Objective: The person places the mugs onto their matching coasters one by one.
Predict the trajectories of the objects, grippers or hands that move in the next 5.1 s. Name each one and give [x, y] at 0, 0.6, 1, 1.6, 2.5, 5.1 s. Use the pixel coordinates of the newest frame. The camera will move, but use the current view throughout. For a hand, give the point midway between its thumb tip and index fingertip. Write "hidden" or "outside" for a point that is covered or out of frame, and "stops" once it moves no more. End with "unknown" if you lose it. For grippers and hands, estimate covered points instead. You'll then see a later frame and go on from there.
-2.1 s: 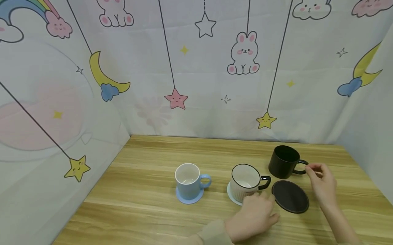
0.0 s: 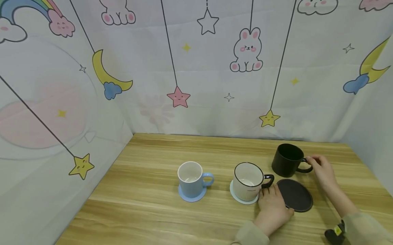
black mug: [287, 160] [288, 160] [287, 160] [287, 161] [290, 161] [299, 183]
right hand: [301, 157] [300, 160] [300, 160] [300, 160] [303, 160] [315, 183]

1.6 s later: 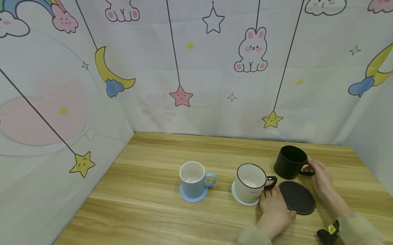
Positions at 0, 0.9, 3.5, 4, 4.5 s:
black mug: [290, 163] [294, 163] [303, 186] [304, 187] hidden
right hand: [304, 162] [307, 162] [319, 186] [322, 188] unknown

